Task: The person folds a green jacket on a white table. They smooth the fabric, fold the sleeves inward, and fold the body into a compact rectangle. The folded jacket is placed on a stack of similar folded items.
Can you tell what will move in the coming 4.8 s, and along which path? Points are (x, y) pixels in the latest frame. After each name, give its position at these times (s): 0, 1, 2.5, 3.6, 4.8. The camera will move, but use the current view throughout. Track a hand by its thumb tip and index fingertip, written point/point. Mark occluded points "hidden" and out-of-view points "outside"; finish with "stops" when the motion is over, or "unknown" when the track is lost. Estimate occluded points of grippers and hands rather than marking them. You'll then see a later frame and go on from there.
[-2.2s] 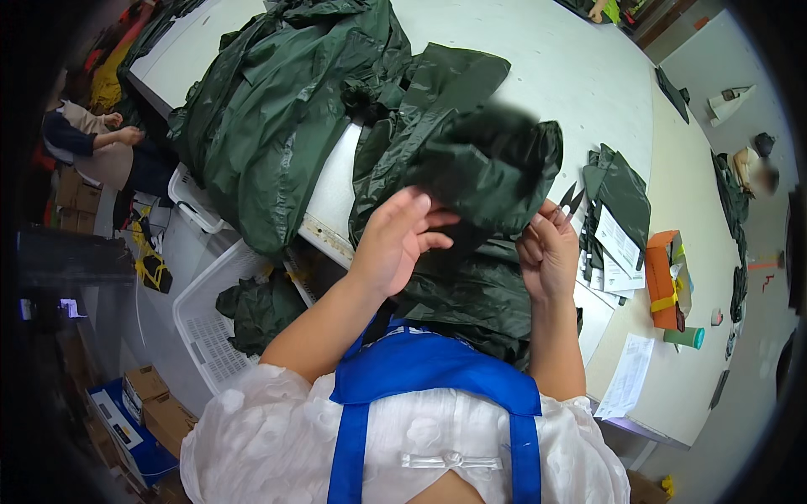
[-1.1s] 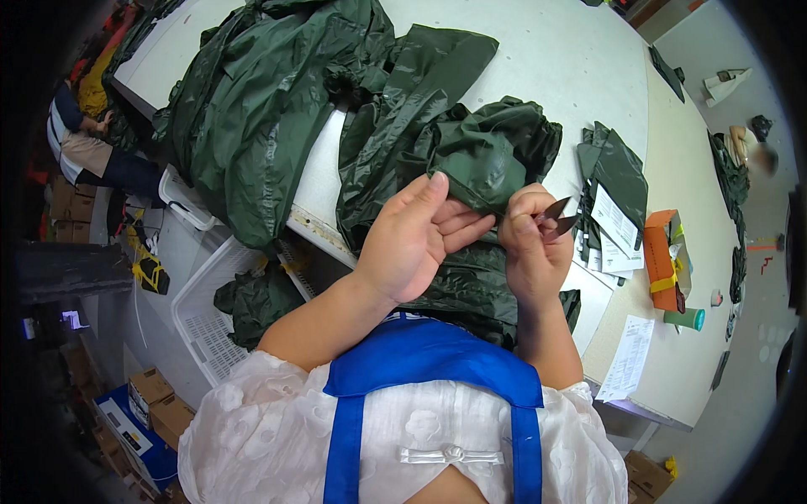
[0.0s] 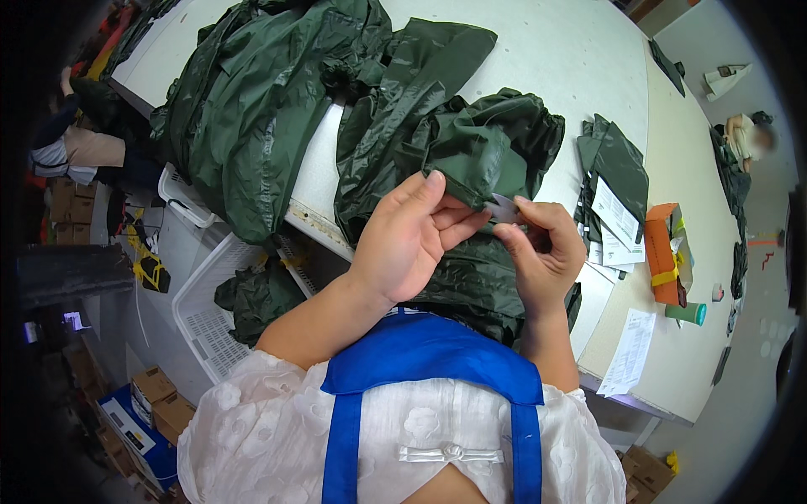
dark green rain jacket: (454, 170) (448, 192) (438, 181) (435, 189) (432, 186)
small thread snips: (509, 212) (533, 217) (537, 251) (493, 211) (521, 196)
left hand: (428, 171)/(467, 171) (447, 253)/(446, 189) (420, 243)/(423, 245) (456, 254)/(442, 217) (430, 263)/(449, 225)
right hand: (493, 229)/(516, 206) (515, 214)/(477, 212) (514, 259)/(542, 205) (473, 219)/(478, 228) (498, 206)/(500, 212)

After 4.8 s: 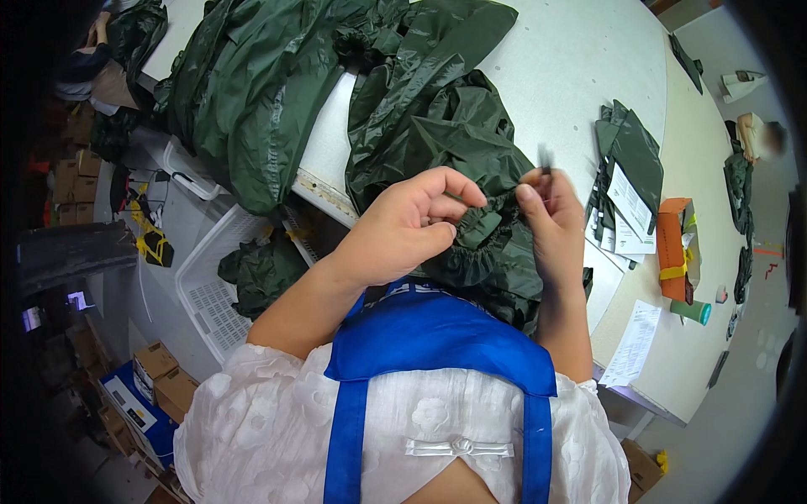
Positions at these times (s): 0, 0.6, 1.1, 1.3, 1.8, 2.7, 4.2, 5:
dark green rain jacket: (454, 157) (463, 153) (465, 156) (470, 159) (429, 138) (429, 123) (529, 162) (495, 139)
small thread snips: (546, 174) (530, 249) (512, 233) (555, 219) (537, 199) (564, 233) (662, 236) (594, 217)
left hand: (449, 239)/(470, 199) (467, 233)/(464, 187) (470, 232)/(458, 189) (464, 235)/(461, 191) (462, 243)/(479, 227) (498, 217)/(480, 144) (519, 156)/(513, 129) (529, 189)/(531, 185)
right hand: (521, 183)/(523, 189) (508, 237)/(494, 224) (517, 247)/(532, 219) (535, 237)/(561, 202) (500, 209)/(510, 195) (524, 242)/(538, 220) (652, 240)/(647, 235) (577, 216)/(578, 210)

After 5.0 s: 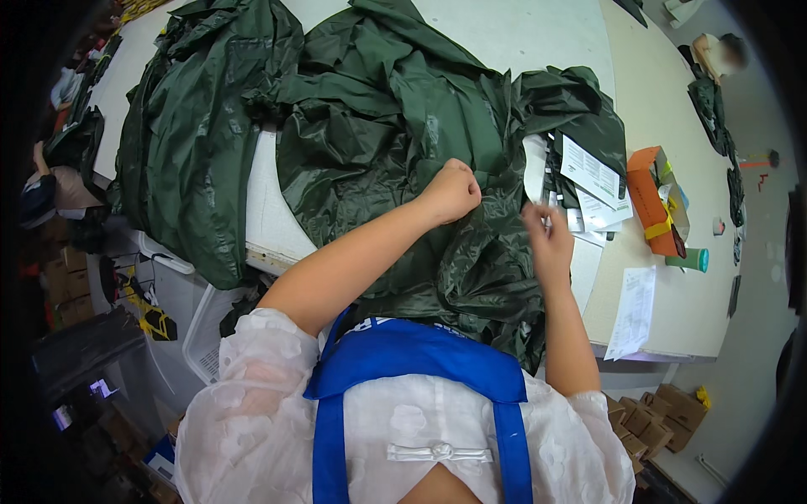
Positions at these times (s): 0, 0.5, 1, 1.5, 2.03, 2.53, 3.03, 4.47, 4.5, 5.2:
dark green rain jacket: (422, 157) (407, 151) (370, 151) (392, 180) (370, 162) (358, 170) (351, 157) (354, 173) (349, 177) (374, 172)
small thread snips: (546, 214) (538, 179) (482, 212) (497, 243) (444, 226) (448, 228) (433, 215) (437, 219) (416, 225) (481, 173)
left hand: (472, 199)/(473, 195) (483, 174)/(487, 174) (446, 176)/(434, 143) (420, 210)/(419, 188) (415, 226)/(389, 159) (406, 218)/(382, 145) (403, 225)/(378, 160) (388, 233)/(381, 193) (388, 235)/(377, 193) (442, 216)/(434, 193)
right hand: (525, 219)/(527, 210) (512, 183)/(506, 178) (442, 212)/(470, 189) (475, 259)/(475, 260) (448, 227)/(458, 200) (432, 241)/(444, 221) (420, 225)/(441, 179) (412, 225)/(397, 186) (405, 232)/(378, 182) (463, 195)/(445, 175)

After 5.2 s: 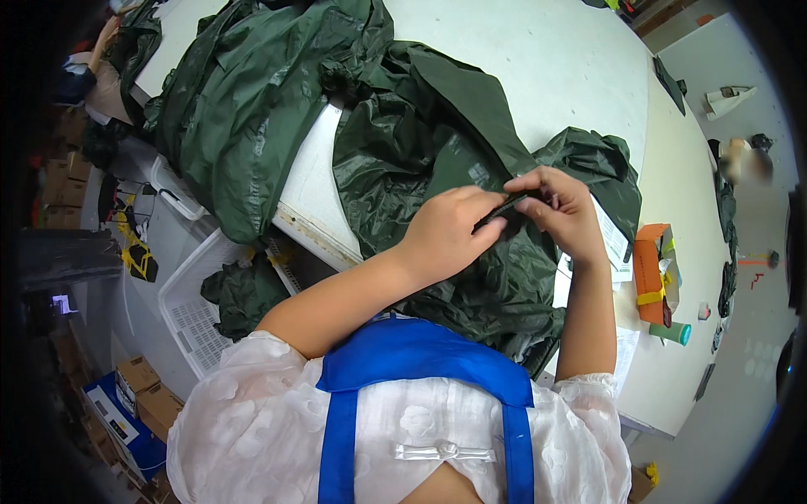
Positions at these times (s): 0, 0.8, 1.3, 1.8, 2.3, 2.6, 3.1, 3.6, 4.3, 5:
dark green rain jacket: (454, 170) (532, 196) (548, 205) (508, 183) (449, 164) (452, 176) (453, 189) (431, 191) (413, 187) (414, 186)
small thread snips: (542, 198) (740, 211) (722, 251) (754, 229) (446, 207) (424, 239) (410, 281) (432, 267) (454, 239) (487, 214)
left hand: (501, 224)/(499, 204) (459, 150)/(491, 119) (505, 167)/(513, 150) (274, 164)/(305, 165) (274, 100)/(300, 88) (348, 174)/(338, 146) (361, 194)/(368, 176) (354, 205)/(340, 202) (398, 244)/(387, 238) (429, 275)/(425, 264)
right hand: (522, 211)/(513, 191) (736, 207)/(725, 208) (718, 249)/(708, 253) (741, 214)/(737, 207) (445, 212)/(444, 205) (417, 245)/(422, 241) (407, 289)/(411, 280) (429, 270)/(426, 265) (426, 256)/(449, 228) (448, 221)/(475, 210)

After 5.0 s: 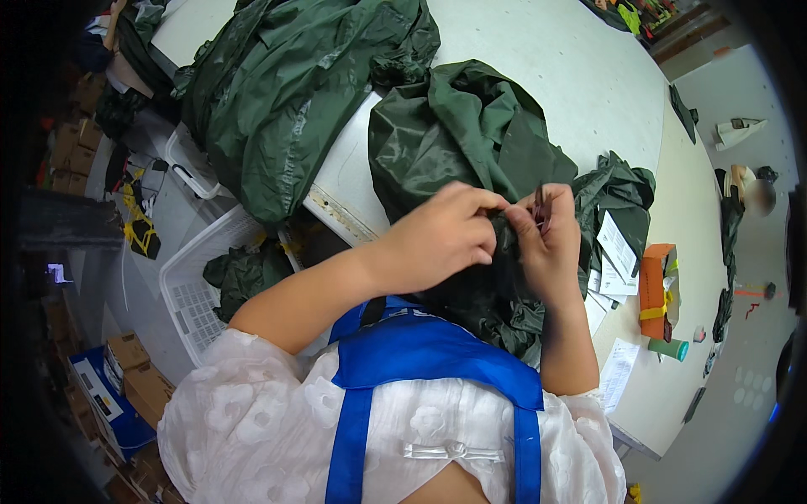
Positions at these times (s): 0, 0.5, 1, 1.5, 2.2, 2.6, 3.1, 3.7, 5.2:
dark green rain jacket: (479, 176) (508, 211) (507, 216) (507, 216) (523, 206) (528, 218) (555, 225) (563, 216) (496, 188)
small thread snips: (541, 209) (605, 251) (670, 287) (541, 304) (515, 216) (493, 121) (565, 271) hidden (566, 299)
left hand: (487, 259)/(485, 249) (373, 159)/(380, 139) (346, 65)/(352, 59) (358, 67)/(368, 51) (414, 67)/(402, 69) (465, 84)/(436, 85) outside outside (520, 277)/(523, 271)
right hand: (505, 212)/(530, 205) (594, 249)/(606, 250) (668, 282)/(667, 282) (534, 308)/(541, 302) (498, 214)/(486, 198) (463, 115)/(453, 140) (561, 267)/(562, 274) (573, 320)/(568, 319) (556, 291)/(559, 276)

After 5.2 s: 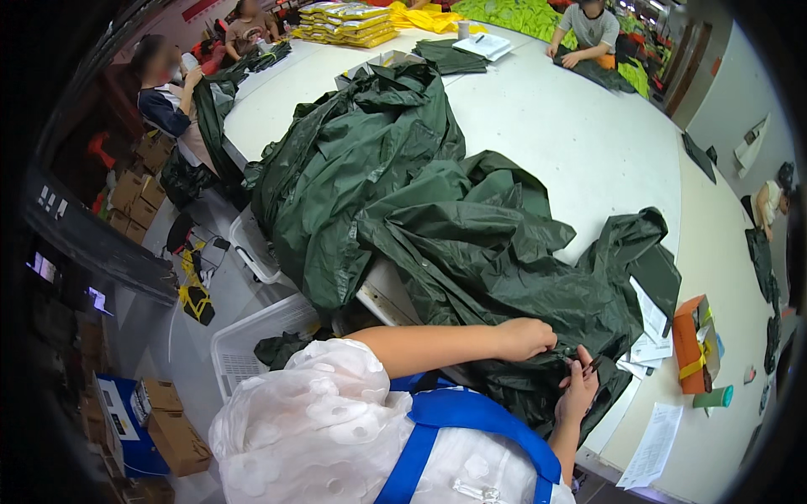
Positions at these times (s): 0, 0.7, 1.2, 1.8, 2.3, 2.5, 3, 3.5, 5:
dark green rain jacket: (517, 277) (519, 279) (519, 278) (525, 290) (540, 289) (549, 338) (539, 335) (567, 337) (572, 340)
small thread snips: (589, 368) (584, 382) (559, 379) (569, 405) (612, 424) (603, 427) (580, 434) (581, 438) (595, 436)
left hand: (543, 353)/(546, 348) (554, 359)/(556, 353) (553, 369)/(550, 363) (556, 354)/(547, 350) (563, 348)/(562, 338) (574, 324)/(575, 322) (570, 394)/(592, 389) (595, 392)/(594, 385) (585, 401)/(591, 399)
right hand: (578, 362)/(582, 349) (568, 371)/(575, 367) (547, 373)/(556, 366) (562, 394)/(559, 404) (609, 412)/(605, 424) (617, 418)/(610, 428) (584, 419)/(580, 422) (587, 423)/(580, 426) (593, 424)/(590, 434)

